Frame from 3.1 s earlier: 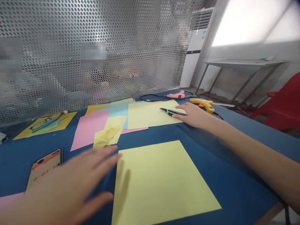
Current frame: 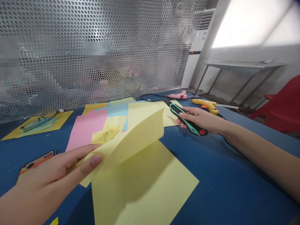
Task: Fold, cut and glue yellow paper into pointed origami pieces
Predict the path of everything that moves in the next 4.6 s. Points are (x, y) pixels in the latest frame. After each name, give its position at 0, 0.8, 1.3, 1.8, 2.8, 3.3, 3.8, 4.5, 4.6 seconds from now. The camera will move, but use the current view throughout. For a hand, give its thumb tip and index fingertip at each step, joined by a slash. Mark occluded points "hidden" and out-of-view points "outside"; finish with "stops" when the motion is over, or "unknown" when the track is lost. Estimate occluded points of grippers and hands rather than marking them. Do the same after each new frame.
folded yellow paper sheet: hidden hidden hidden (148, 182) hidden hidden (135, 158) (130, 165) (131, 165)
green and black utility knife: (186, 119) (189, 109) (184, 126) (177, 132) (180, 126) (179, 134) (179, 136) (185, 141) (185, 141)
right hand: (175, 115)/(178, 118) (187, 98)/(182, 109) (182, 133)/(182, 129) (173, 141)/(168, 133) (179, 131)/(181, 131) (173, 137)/(180, 136) (174, 147)/(168, 139) (184, 153)/(168, 136) (185, 151)/(171, 138)

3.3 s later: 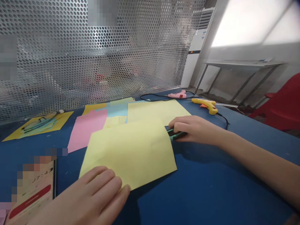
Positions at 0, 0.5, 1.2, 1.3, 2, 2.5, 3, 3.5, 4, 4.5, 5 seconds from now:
folded yellow paper sheet: hidden (135, 157) (130, 166) (131, 166) (129, 160) stops
green and black utility knife: (177, 133) (177, 135) (182, 140) (183, 139) (198, 145) (199, 148) (199, 146) (200, 146) (199, 146) stops
right hand: (172, 136)/(179, 135) (173, 146)/(167, 138) (183, 152)/(168, 136) (184, 149)/(171, 138) (204, 149)/(185, 142) (200, 152)/(184, 142) (200, 149)/(184, 142) (202, 152)/(187, 142) (199, 154)/(185, 144) stops

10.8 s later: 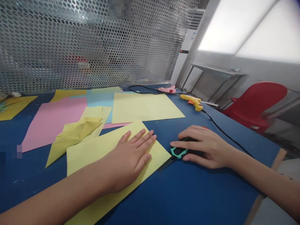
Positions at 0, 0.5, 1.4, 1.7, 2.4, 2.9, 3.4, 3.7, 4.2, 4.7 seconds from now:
green and black utility knife: (183, 149) (180, 155) (179, 156) (179, 156) (179, 158) (179, 158) (177, 162) (176, 162) (173, 167) (171, 164)
right hand: (185, 156)/(172, 145) (179, 161)/(167, 148) (173, 164)/(166, 150) (173, 165)/(166, 150) (176, 166)/(168, 151) (176, 166)/(168, 151) (174, 170)/(169, 156) (173, 170)/(169, 156) (168, 174)/(165, 161) (166, 173)/(163, 161)

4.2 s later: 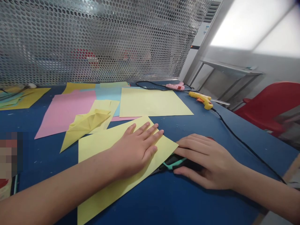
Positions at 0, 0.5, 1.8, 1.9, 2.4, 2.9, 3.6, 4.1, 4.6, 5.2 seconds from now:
green and black utility knife: (180, 161) (178, 158) (174, 163) (174, 163) (174, 166) (173, 164) (173, 165) (172, 165) (171, 164) (168, 168)
right hand: (175, 167)/(172, 155) (174, 166)/(170, 155) (167, 174)/(165, 163) (168, 174)/(165, 163) (169, 174)/(165, 161) (170, 174)/(164, 161) (170, 174)/(165, 162) (170, 174)/(166, 162) (166, 174)/(164, 163) (164, 177)/(161, 163)

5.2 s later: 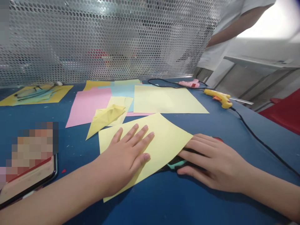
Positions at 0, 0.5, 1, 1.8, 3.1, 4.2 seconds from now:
green and black utility knife: (183, 161) (180, 162) (177, 165) (175, 165) (170, 169) (167, 172)
right hand: (180, 168)/(175, 156) (176, 170)/(172, 159) (174, 172)/(168, 159) (172, 173)/(167, 161) (167, 177)/(161, 162) (163, 178)/(158, 164)

